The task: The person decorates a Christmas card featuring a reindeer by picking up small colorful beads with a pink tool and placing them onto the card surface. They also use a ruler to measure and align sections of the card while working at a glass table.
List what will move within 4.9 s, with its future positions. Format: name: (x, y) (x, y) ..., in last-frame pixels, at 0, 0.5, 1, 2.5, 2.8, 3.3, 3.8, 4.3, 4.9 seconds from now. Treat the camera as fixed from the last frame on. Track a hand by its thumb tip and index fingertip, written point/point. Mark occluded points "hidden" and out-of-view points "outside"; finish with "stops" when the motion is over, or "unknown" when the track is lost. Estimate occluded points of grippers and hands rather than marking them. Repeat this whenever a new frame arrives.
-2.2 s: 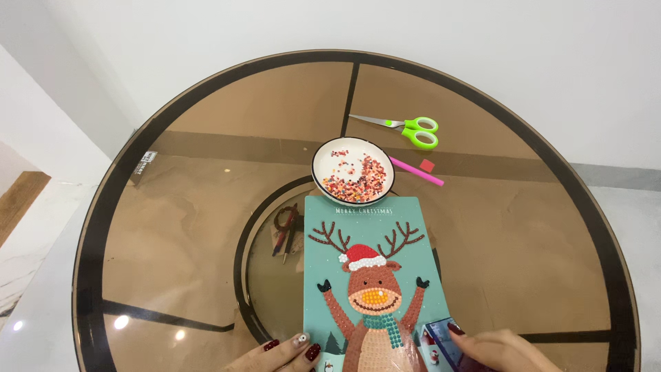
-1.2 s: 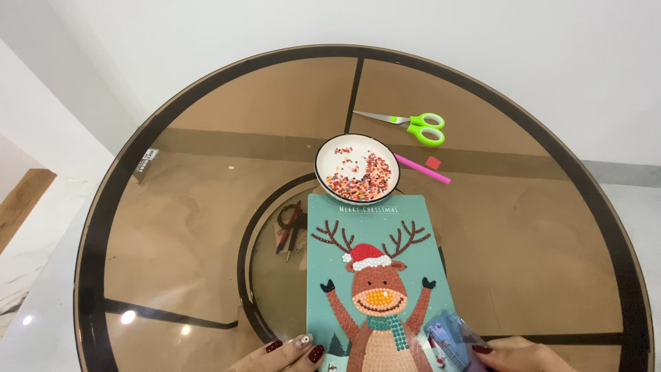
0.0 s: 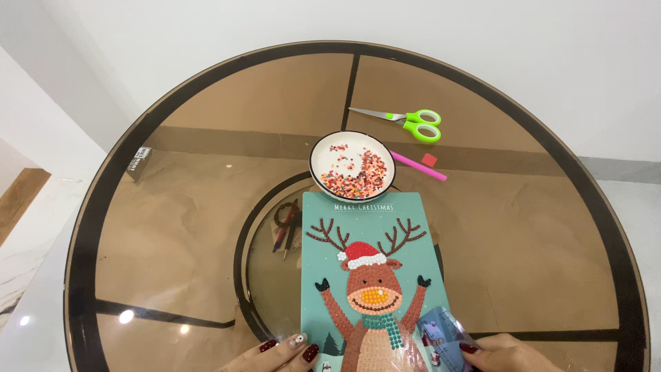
translucent purple ruler: (450, 349) (460, 348) (464, 347) (459, 346) (460, 346) (567, 319) (542, 303) (541, 309) (540, 310)
left hand: (292, 355)/(314, 345) (292, 366)/(312, 348) (300, 371)/(316, 350) (288, 356)/(314, 350) (287, 354)/(314, 350) (296, 368)/(312, 345) (286, 356)/(310, 340) (282, 342)/(314, 340) (289, 359)/(315, 351)
right hand: (457, 347)/(472, 369) (481, 365)/(462, 348) outside/(463, 337) (466, 347)/(468, 347) outside/(461, 342) (510, 305)/(477, 296) (470, 294)/(435, 289) (469, 301)/(435, 289) (468, 302)/(436, 291)

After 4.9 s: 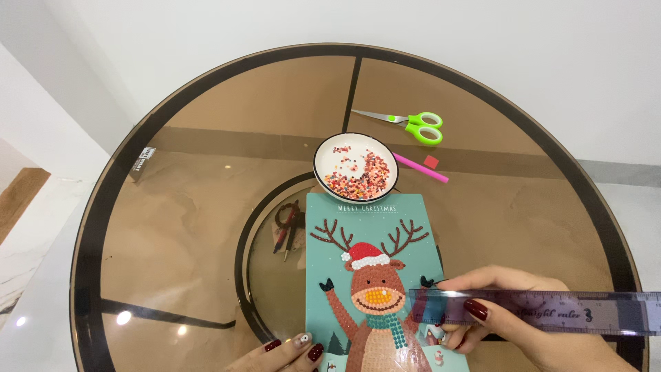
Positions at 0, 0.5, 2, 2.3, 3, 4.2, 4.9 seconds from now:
left hand: (292, 359)/(318, 351) (301, 360)/(320, 346) (295, 361)/(320, 350) (291, 362)/(315, 344) (283, 358)/(304, 337) (291, 353)/(317, 349) (292, 360)/(317, 348)

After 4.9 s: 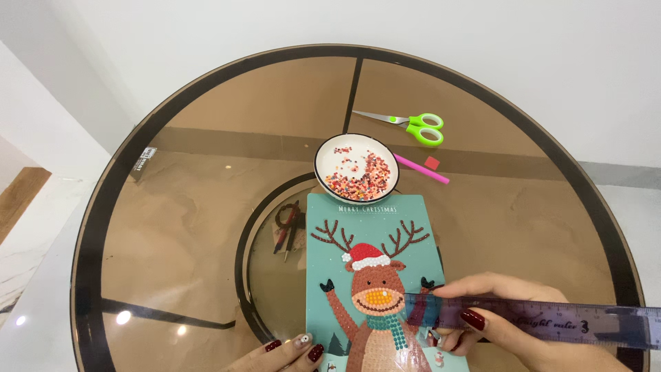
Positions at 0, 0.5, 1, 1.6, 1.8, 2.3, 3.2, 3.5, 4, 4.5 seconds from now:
left hand: (292, 361)/(317, 349) (289, 348)/(312, 337) (298, 362)/(317, 346) (298, 358)/(318, 346) (298, 358)/(319, 344) (295, 363)/(317, 348) (292, 363)/(317, 347) (296, 368)/(317, 349) (287, 359)/(318, 346) (297, 363)/(319, 347)
right hand: (470, 311)/(436, 301) (471, 313)/(438, 300) (476, 308)/(445, 294) (474, 312)/(440, 296) (475, 311)/(441, 295) (474, 309)/(441, 295) (474, 309)/(439, 296) (481, 300)/(450, 285) (478, 303)/(444, 291) (475, 302)/(441, 292)

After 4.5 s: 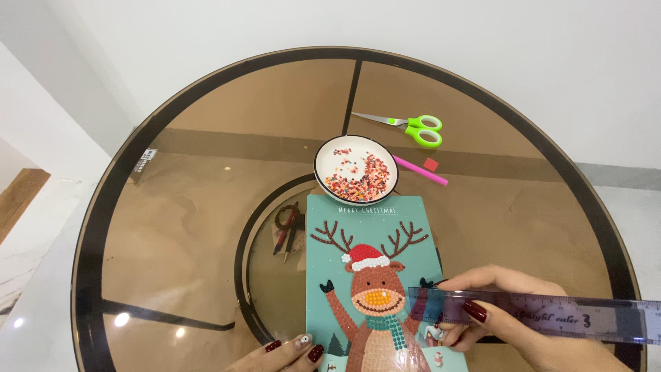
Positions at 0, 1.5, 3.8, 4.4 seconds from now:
translucent purple ruler: (540, 313) (542, 313) (572, 293) (550, 317)
left hand: (296, 364)/(318, 348) (295, 362)/(314, 345) outside/(311, 350) outside/(320, 362)
right hand: (474, 302)/(440, 293) (473, 303)/(441, 295) (607, 267)/(587, 266) (565, 337)/(523, 308)

